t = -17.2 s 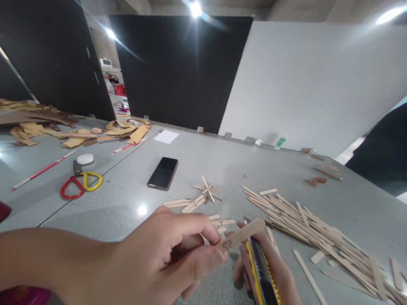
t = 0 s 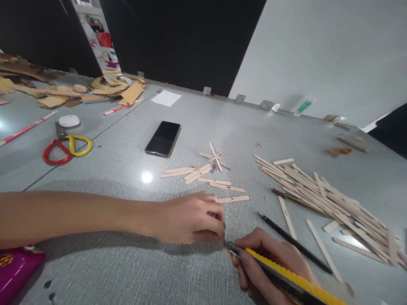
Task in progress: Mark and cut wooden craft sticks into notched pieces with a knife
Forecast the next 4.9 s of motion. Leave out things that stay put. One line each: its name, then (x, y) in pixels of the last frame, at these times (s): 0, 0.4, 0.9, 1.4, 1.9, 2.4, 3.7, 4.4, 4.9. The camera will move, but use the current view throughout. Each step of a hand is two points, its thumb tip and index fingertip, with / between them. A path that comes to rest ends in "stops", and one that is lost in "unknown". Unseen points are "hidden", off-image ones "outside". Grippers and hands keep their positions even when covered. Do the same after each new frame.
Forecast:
yellow and black utility knife: (286, 278) (283, 278) (285, 280) (272, 279) (274, 281) (281, 288) (283, 292) (292, 292) (299, 289)
left hand: (220, 238)/(220, 242) (219, 235)/(217, 238) (218, 242)/(214, 245) (215, 245)/(207, 247) (214, 243)/(204, 249) (209, 245)/(198, 250) (217, 243)/(205, 246) (212, 243)/(201, 246) (211, 242)/(202, 243)
right hand: (238, 247)/(239, 261) (238, 248)/(239, 263) (240, 248)/(240, 261) (234, 252)/(232, 263) (229, 246)/(242, 268) (232, 248)/(247, 272) (232, 245)/(239, 263) (230, 246)/(247, 265) (228, 244)/(249, 267)

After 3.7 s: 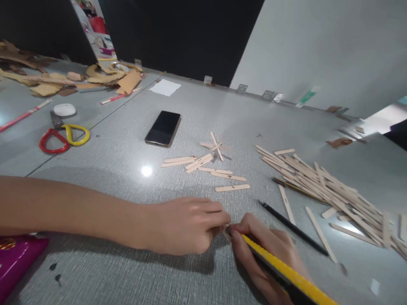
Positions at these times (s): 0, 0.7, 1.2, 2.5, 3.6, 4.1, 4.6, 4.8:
yellow and black utility knife: (284, 271) (292, 271) (301, 268) (335, 266) (304, 264) (303, 263) (302, 264) (293, 264)
left hand: (220, 228)/(207, 232) (214, 229)/(203, 232) (213, 228)/(204, 229) (218, 234)/(223, 234) (221, 262)/(243, 227) (220, 262)/(243, 228) (226, 270)/(245, 225) (228, 270)/(247, 224)
right hand: (234, 229)/(241, 246) (232, 231)/(248, 248) (231, 229)/(250, 250) (252, 217)/(254, 239) (238, 229)/(245, 251) (236, 234)/(242, 250) (237, 232)/(240, 247) (235, 236)/(236, 247)

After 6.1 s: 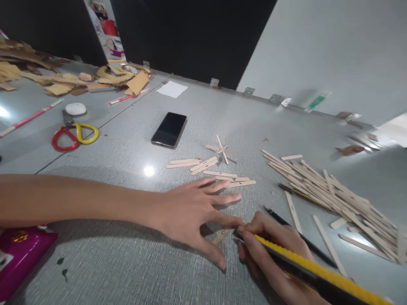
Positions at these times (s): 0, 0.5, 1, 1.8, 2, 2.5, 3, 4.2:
yellow and black utility knife: (308, 269) (309, 271) (310, 272) (312, 273) (312, 274) (290, 282) (310, 283) (310, 273)
left hand: (224, 278)/(247, 224) (231, 285)/(254, 227) (231, 284)/(254, 227) (233, 282)/(251, 227) (233, 281)/(252, 227) (230, 277)/(247, 233) (230, 275)/(247, 230) (227, 284)/(250, 227)
right hand: (240, 232)/(250, 257) (235, 233)/(246, 257) (236, 233)/(248, 258) (234, 231)/(247, 257) (234, 229)/(246, 257) (233, 241)/(240, 256) (233, 239)/(252, 259) (234, 231)/(242, 252)

